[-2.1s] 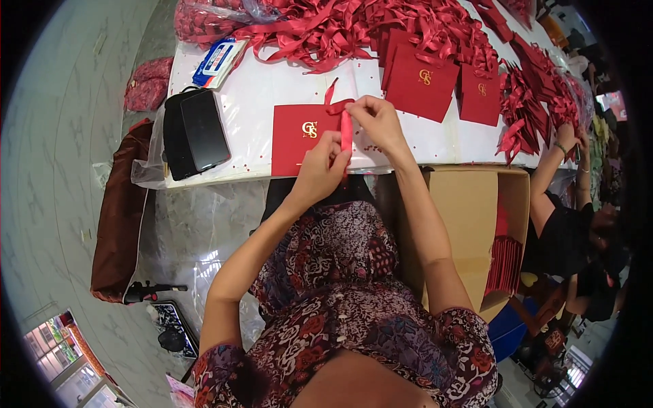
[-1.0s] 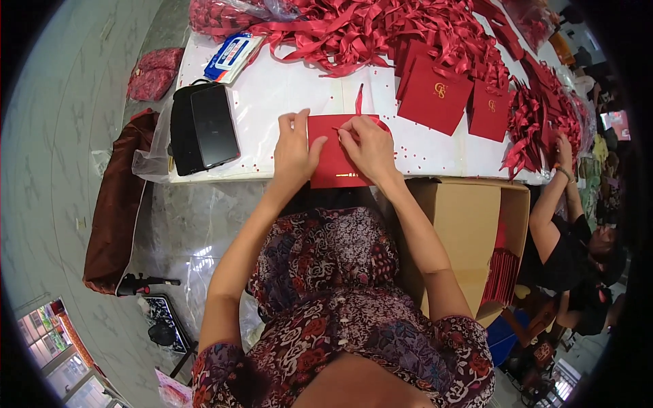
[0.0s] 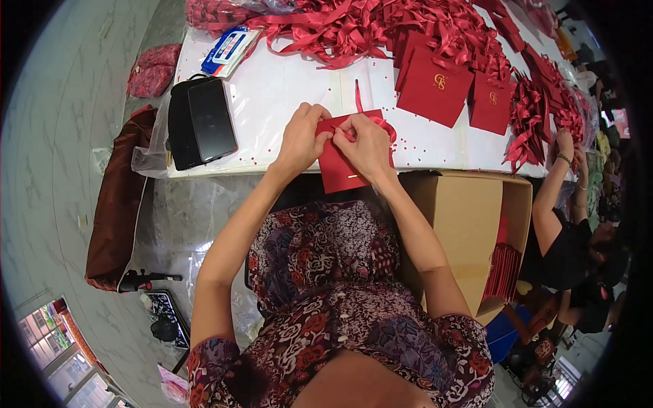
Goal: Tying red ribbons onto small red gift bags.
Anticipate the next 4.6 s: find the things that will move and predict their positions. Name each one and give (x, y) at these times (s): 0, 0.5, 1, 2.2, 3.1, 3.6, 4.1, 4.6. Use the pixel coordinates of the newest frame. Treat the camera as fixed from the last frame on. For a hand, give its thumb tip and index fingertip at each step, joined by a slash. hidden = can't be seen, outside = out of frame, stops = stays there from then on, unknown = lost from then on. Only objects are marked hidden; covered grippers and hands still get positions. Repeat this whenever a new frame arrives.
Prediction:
small red gift bag with gold logo: (355, 151) (359, 152) (346, 148) (339, 157) (336, 160) (332, 133) (302, 157) (302, 145)
red satin ribbon: (380, 125) (382, 128) (341, 140) (342, 141) (345, 134) (353, 129) (342, 106) (307, 94)
left hand: (327, 134)/(327, 118) (327, 127)/(326, 125) (329, 120)/(323, 115) (328, 125)/(322, 119) (337, 102)/(334, 101) (288, 126)/(287, 117) (301, 172)/(291, 157) (289, 172)/(300, 137)
right hand: (338, 132)/(347, 132) (334, 133)/(345, 134) (344, 116)/(345, 110) (343, 87)/(345, 92) (343, 93)/(343, 96) (372, 85)/(374, 88) (351, 78)/(350, 80) (335, 70)/(336, 67)

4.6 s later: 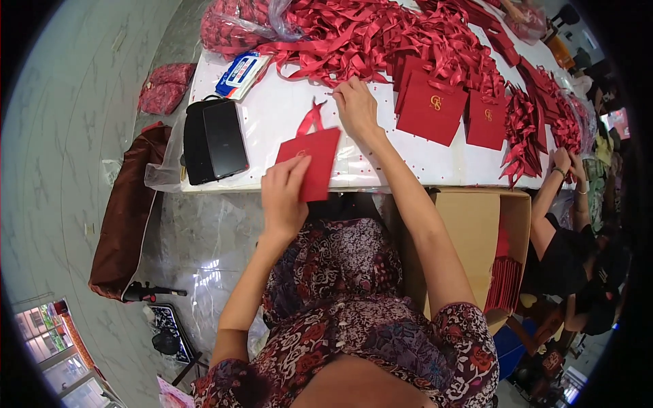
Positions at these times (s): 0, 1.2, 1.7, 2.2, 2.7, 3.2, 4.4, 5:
small red gift bag with gold logo: (307, 165) (327, 175) (326, 177) (317, 171) (319, 171) (312, 162) (315, 161) (319, 167)
red satin ribbon: (311, 117) (323, 119) (325, 119) (339, 124) (335, 127) (328, 116) (311, 116) (317, 118)
red satin ribbon: hidden (347, 152) (338, 148) (348, 169) (343, 154) (341, 155) (326, 153) (319, 171)
left hand: (295, 190)/(305, 157) (329, 151)/(326, 138) (331, 149)/(334, 141) (328, 153)/(336, 148) (338, 155)/(335, 148) (327, 134)/(320, 127) (314, 149)/(314, 145) (300, 146)/(296, 133)
right hand: (338, 94)/(338, 92) (340, 149)/(347, 146) (338, 146)/(345, 144) (343, 148)/(343, 153) (350, 119)/(352, 123) (348, 179)/(357, 171) (327, 137)/(323, 130) (312, 144)/(318, 141)

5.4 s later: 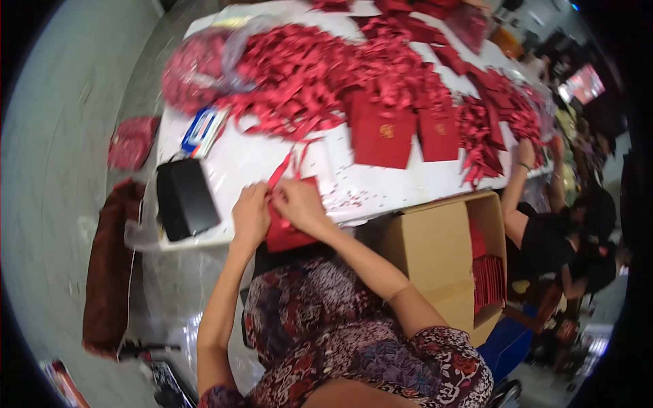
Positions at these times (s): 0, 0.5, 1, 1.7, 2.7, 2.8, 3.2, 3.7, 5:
small red gift bag with gold logo: (293, 215) (297, 214) (297, 217) (291, 221) (305, 205) (311, 201) (335, 222) (349, 228) (384, 138)
red satin ribbon: (283, 168) (283, 164) (288, 166) (281, 167) (306, 160) (315, 155) (337, 160) (350, 165) hidden
red satin ribbon: (285, 219) (294, 220) (304, 222) (292, 201) (305, 194) (311, 189) (349, 171) (362, 178) (383, 107)
left hand: (268, 196)/(267, 188) (268, 191)/(262, 191) (284, 193)/(283, 187) (277, 182)/(271, 178) (277, 172)/(272, 158) (294, 191)/(285, 167) (325, 218)/(315, 190) (339, 223)/(333, 193) (377, 139)/(352, 117)
right hand: (277, 195)/(281, 192) (277, 183)/(281, 181) (284, 183)/(284, 188) (301, 153)/(307, 155) (317, 147)/(313, 148) (330, 141)/(326, 143) (353, 132)/(352, 133) (368, 137)/(365, 137) (391, 173)/(405, 160)

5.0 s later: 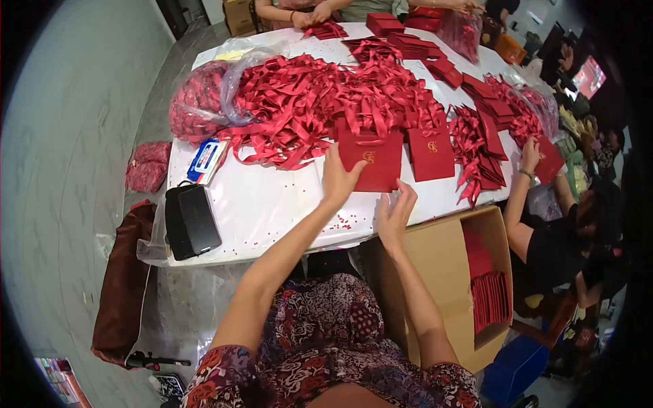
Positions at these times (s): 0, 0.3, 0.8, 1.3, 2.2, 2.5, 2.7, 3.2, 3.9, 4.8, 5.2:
brown cardboard box with flap: (451, 280) (451, 280) (451, 280) (448, 294) (435, 314) (435, 311) (436, 311) (436, 309) (437, 308) (426, 300) (426, 300)
stack of flat red gift bags: (491, 300) (491, 300) (491, 300) (491, 300) (491, 300) (488, 295) (488, 296) (500, 283) (496, 279) (509, 292) (390, 258)
left hand: (368, 162)/(343, 143) (367, 167)/(345, 144) (351, 185)/(345, 159) (421, 249)/(435, 238) (377, 334)/(392, 316) (375, 335)/(391, 316) (373, 335)/(389, 317) (375, 334)/(391, 316) (374, 335)/(391, 317) (395, 301)/(409, 294) (335, 231)/(358, 226)
right hand: (384, 195)/(397, 181) (368, 175)/(391, 153) (424, 239)/(424, 233) (456, 310)/(471, 304) (484, 300)/(504, 294) (462, 306)/(496, 293) (458, 310)/(491, 295) (479, 299)/(514, 283) (487, 292)/(510, 279) (510, 309)/(528, 302) (421, 273)/(442, 244)

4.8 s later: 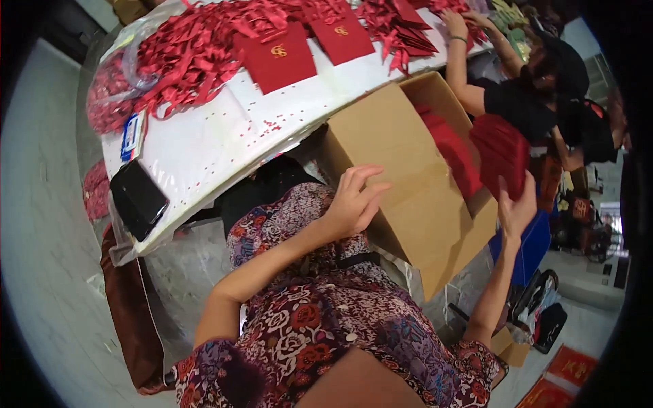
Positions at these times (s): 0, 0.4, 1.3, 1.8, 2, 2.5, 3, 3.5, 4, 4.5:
stack of flat red gift bags: (500, 155) (343, 125) (219, 132) (218, 132) (219, 129) (216, 130) (221, 127) (222, 120) (219, 116) (214, 122)
left hand: (375, 198)/(388, 185) (276, 142)/(301, 129) (198, 160)/(189, 157) (175, 180)/(191, 163) (182, 178)/(190, 161) (162, 156)/(189, 144) (183, 143)/(206, 152) (188, 124)/(205, 124) (175, 119)/(188, 118) (175, 116)/(187, 118)
right hand: (505, 178)/(522, 167) (391, 150)/(402, 104) (231, 128)/(238, 130) (236, 120)/(244, 113) (243, 110)/(251, 108) (241, 105)/(249, 106) (238, 104)/(247, 105) (237, 90)/(245, 98) (229, 87)/(240, 99) (229, 93)/(237, 106)

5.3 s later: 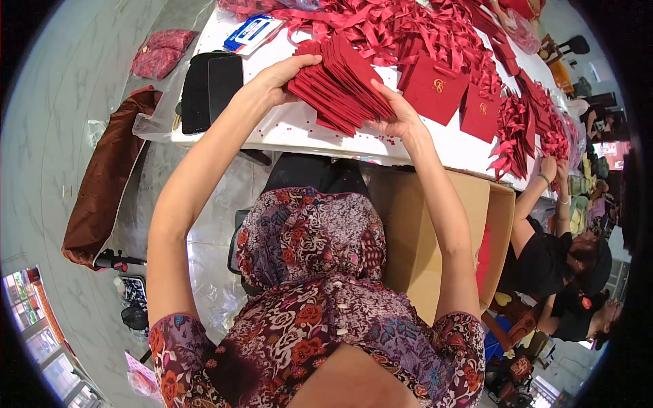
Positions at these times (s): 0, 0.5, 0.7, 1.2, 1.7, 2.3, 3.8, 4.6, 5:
stack of flat red gift bags: (342, 84) (343, 85) (340, 89) (325, 90) (324, 85) (334, 83) (324, 82) (314, 83) (312, 83)
left hand: (321, 57)/(325, 65) (322, 63)/(322, 71) (321, 66)/(306, 69) (288, 73)/(283, 67) (286, 67)/(296, 59) (310, 61)/(317, 58) (324, 60)/(276, 60) (315, 73)/(270, 61) (304, 68)/(280, 70)
right hand: (374, 79)/(363, 91) (374, 83)/(360, 94) (371, 87)/(356, 96) (376, 90)/(369, 91) (390, 79)/(376, 82) (387, 80)/(374, 82) (352, 85)/(345, 88) (339, 87)/(335, 88) (348, 81)/(336, 85)

